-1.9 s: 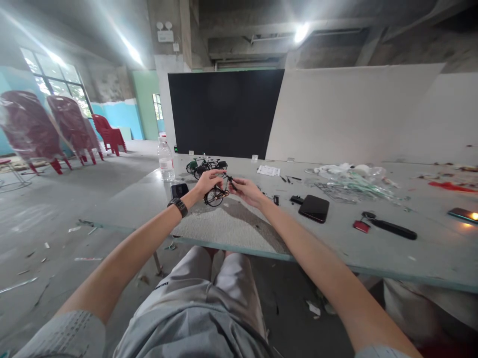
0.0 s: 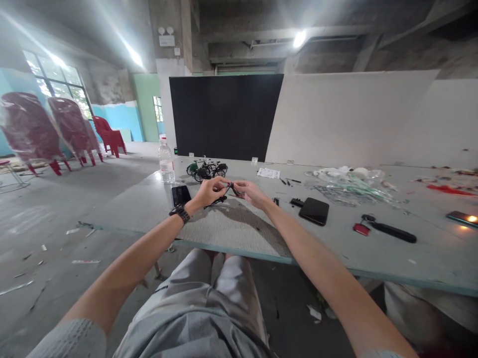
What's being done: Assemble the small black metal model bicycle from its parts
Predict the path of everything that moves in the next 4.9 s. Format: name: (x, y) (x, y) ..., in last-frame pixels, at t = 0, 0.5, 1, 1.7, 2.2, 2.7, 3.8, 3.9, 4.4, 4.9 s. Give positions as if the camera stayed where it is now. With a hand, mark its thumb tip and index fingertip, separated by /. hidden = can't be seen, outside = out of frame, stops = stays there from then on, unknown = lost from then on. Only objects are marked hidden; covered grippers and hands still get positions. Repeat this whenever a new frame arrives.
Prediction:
left hand: (227, 189)/(230, 185) (227, 190)/(231, 188) (226, 190)/(232, 189) (227, 192)/(231, 193) (226, 192)/(226, 196) (225, 189)/(230, 185) (224, 184)/(225, 177) (224, 184)/(226, 178) (224, 183)/(227, 176) (224, 179)/(225, 173)
right hand: (231, 185)/(228, 186) (228, 191)/(228, 195) (229, 187)/(229, 194) (228, 191)/(239, 197) (227, 199)/(237, 200) unknown

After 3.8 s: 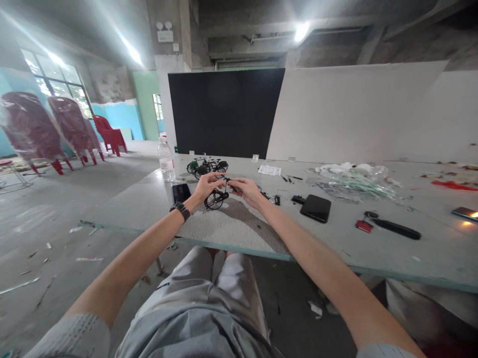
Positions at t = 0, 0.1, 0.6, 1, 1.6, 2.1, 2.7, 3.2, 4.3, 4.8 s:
left hand: (225, 182)/(226, 175) (225, 182)/(226, 175) (225, 181)/(228, 174) (225, 176)/(225, 171) (227, 178)/(222, 181) (225, 178)/(222, 172) (226, 185)/(227, 181) (224, 191)/(229, 191) (225, 192)/(229, 187) (226, 192)/(230, 187)
right hand: (228, 182)/(228, 182) (229, 182)/(228, 183) (228, 183)/(230, 180) (228, 180)/(233, 177) (227, 183)/(232, 180) (225, 182)/(228, 182) (227, 187)/(225, 189) (227, 195)/(232, 199) (256, 176)/(253, 179) (250, 188)/(248, 187)

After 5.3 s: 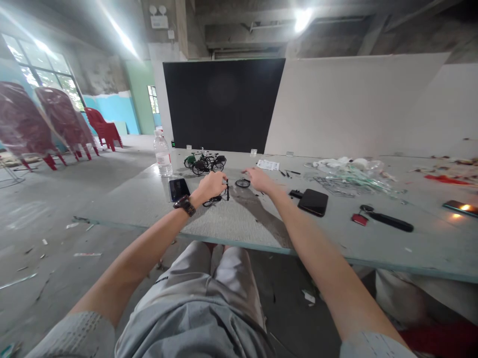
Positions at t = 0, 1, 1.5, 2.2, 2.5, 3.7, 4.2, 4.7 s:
right hand: (251, 175)/(245, 173) (267, 177)/(262, 179) (275, 188)/(269, 188) (280, 187)/(276, 188) (279, 189)/(277, 190) unknown

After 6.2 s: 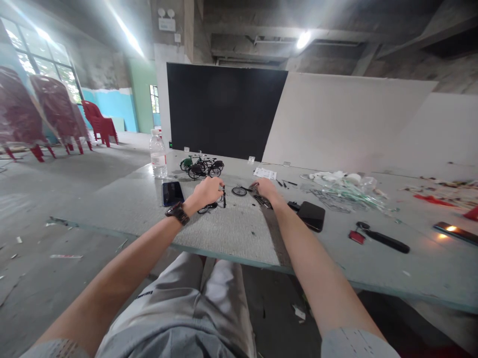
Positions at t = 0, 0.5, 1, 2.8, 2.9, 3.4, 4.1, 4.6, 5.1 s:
right hand: (258, 189)/(252, 187) (248, 177)/(243, 178) (233, 190)/(225, 188) (229, 190)/(225, 190) (230, 190)/(226, 190) (230, 190)/(226, 191) (230, 190)/(225, 191) (229, 193)/(227, 195) (228, 193)/(227, 194)

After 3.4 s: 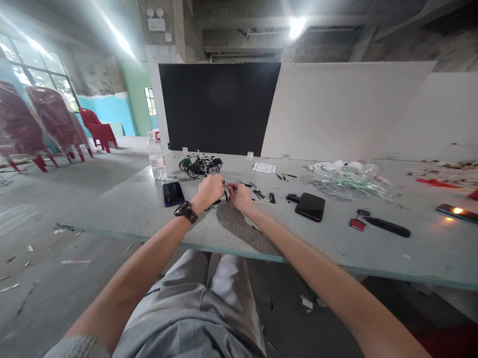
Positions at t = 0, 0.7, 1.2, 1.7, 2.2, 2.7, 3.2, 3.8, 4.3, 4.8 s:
partly assembled black model bicycle: (217, 200) (217, 200) (219, 199) (220, 198) (220, 198) (213, 196) (210, 202) (215, 194) (219, 193) (219, 181)
left hand: (222, 186)/(221, 182) (222, 187)/(222, 184) (221, 187)/(222, 186) (222, 187)/(222, 184) (222, 187)/(222, 187) (221, 187)/(222, 190) (223, 197)/(225, 197) (224, 189)/(231, 181) (223, 183)/(219, 181) (224, 181)/(218, 195)
right hand: (229, 187)/(225, 188) (229, 187)/(225, 188) (228, 189)/(226, 191) (228, 189)/(227, 191) (228, 188)/(226, 194) (231, 179)/(234, 175) (236, 176)/(233, 177) (225, 193)/(225, 190) (225, 191)/(228, 195) (226, 183)/(229, 189)

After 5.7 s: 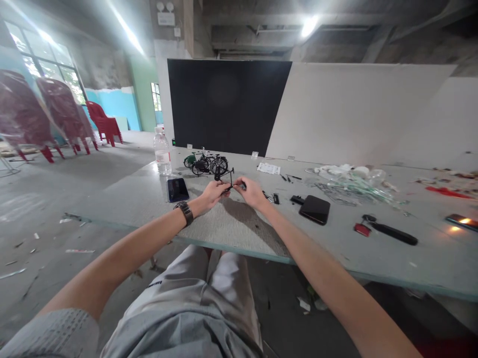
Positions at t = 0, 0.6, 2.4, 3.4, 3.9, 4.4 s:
left hand: (232, 183)/(231, 187) (230, 184)/(227, 187) (231, 195)/(223, 192) unknown
right hand: (232, 185)/(234, 185) (232, 185)/(234, 186) (230, 180)/(234, 183) (228, 183)/(225, 179) stops

